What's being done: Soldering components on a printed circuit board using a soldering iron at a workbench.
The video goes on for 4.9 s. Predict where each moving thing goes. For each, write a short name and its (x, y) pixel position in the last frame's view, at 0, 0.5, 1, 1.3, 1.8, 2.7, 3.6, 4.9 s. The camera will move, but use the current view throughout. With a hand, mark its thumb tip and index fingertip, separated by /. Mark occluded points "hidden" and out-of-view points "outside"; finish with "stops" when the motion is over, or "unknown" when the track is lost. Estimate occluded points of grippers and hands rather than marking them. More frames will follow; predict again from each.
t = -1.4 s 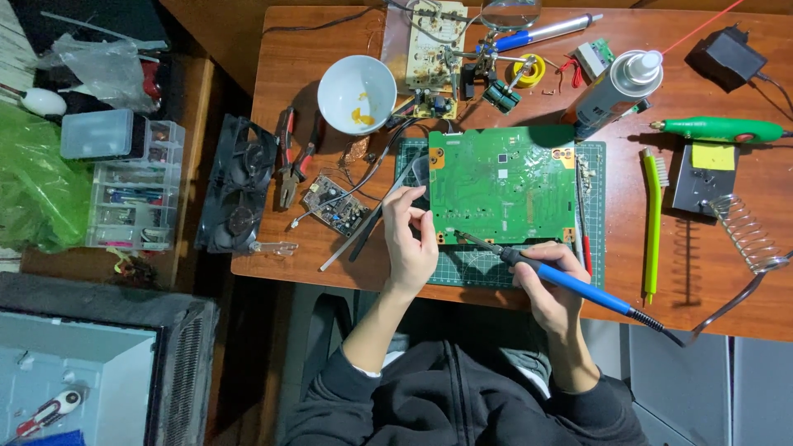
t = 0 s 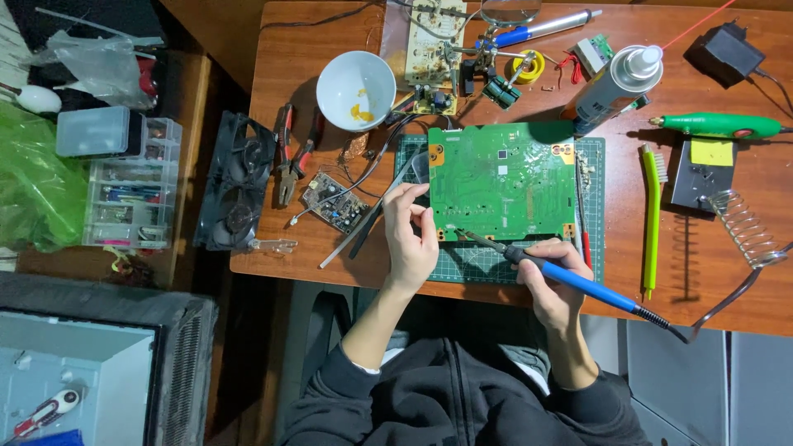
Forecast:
blue-handled soldering iron: (564, 276) (563, 276) (555, 277) (552, 276) (551, 276) (585, 273) (613, 291) (603, 286)
left hand: (423, 209)/(425, 187) (424, 209)/(425, 187) (424, 208)/(425, 186) (424, 208)/(423, 186) (424, 209)/(423, 187) (423, 209)/(422, 187) (464, 220)/(440, 195) (485, 236)/(461, 192)
right hand: (525, 259)/(530, 251) (523, 259)/(529, 252) (509, 257)/(514, 251) (507, 257)/(512, 251) (508, 256)/(512, 251) (558, 247)/(565, 247) (581, 261)/(582, 263) (562, 262)/(566, 260)

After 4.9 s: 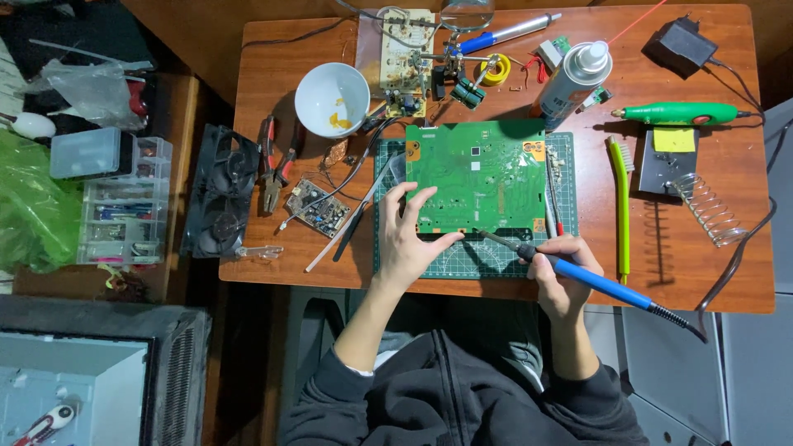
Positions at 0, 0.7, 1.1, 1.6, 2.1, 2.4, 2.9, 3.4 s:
blue-handled soldering iron: (575, 273) (578, 272) (577, 272) (577, 272) (578, 271) (578, 269) (549, 255) (537, 255)
left hand: (461, 231)/(434, 189) (460, 233)/(430, 186) (460, 234)/(430, 186) (460, 232)/(431, 186) (459, 232)/(429, 185) (462, 233)/(430, 185) (444, 231)/(418, 202) (420, 240)/(412, 231)
right hand: (534, 251)/(539, 250) (543, 252)/(546, 250) (539, 249)/(542, 249) (539, 251)/(543, 249) (538, 250)/(542, 248) (547, 250)/(549, 249) (524, 234)/(522, 229) (506, 239)/(507, 228)

